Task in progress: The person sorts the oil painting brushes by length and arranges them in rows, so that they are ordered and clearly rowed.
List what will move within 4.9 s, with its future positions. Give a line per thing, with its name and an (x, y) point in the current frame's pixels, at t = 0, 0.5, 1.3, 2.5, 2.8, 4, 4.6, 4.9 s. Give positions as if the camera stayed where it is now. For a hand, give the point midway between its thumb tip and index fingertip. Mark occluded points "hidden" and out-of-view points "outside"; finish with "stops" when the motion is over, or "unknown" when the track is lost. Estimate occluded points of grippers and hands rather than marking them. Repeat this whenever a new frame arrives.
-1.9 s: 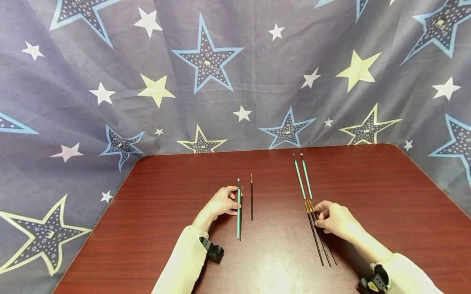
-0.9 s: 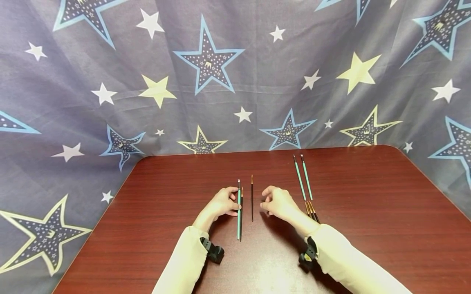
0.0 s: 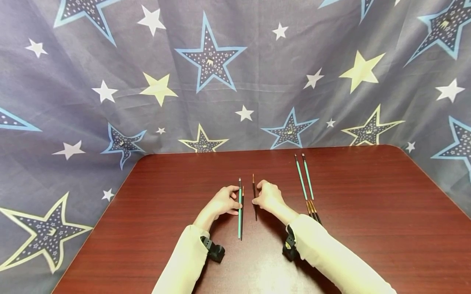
thin black paintbrush: (255, 198) (258, 198) (260, 200) (284, 209) (300, 213) (330, 230) stops
right hand: (251, 194) (252, 194) (254, 196) (277, 205) (292, 209) (321, 227) stops

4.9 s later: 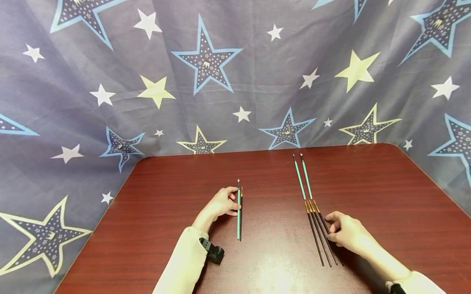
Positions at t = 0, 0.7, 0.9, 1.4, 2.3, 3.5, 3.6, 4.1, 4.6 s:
thin black paintbrush: (241, 214) (241, 214) (241, 214) (241, 214) (242, 214) (261, 216) (264, 217) (299, 217) (326, 223)
right hand: (321, 228) (297, 215) (283, 211) (252, 207) (239, 211) (254, 212) (258, 212) (291, 213) (316, 219)

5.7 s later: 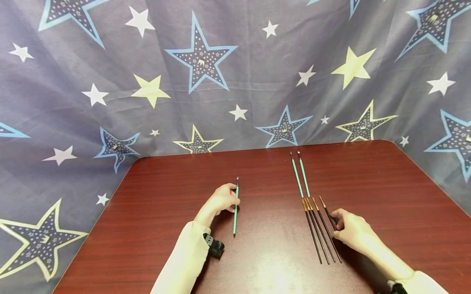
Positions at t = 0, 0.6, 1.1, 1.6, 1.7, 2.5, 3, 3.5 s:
teal paintbrush: (236, 207) (255, 195) (273, 182) (281, 175) (282, 175) (287, 176) stops
left hand: (234, 193) (251, 184) (268, 174) (275, 168) (276, 168) (282, 170) (283, 173) (270, 172)
right hand: (327, 223) (328, 224) (327, 223) (328, 224) (327, 223) (326, 225) (324, 224) (328, 209)

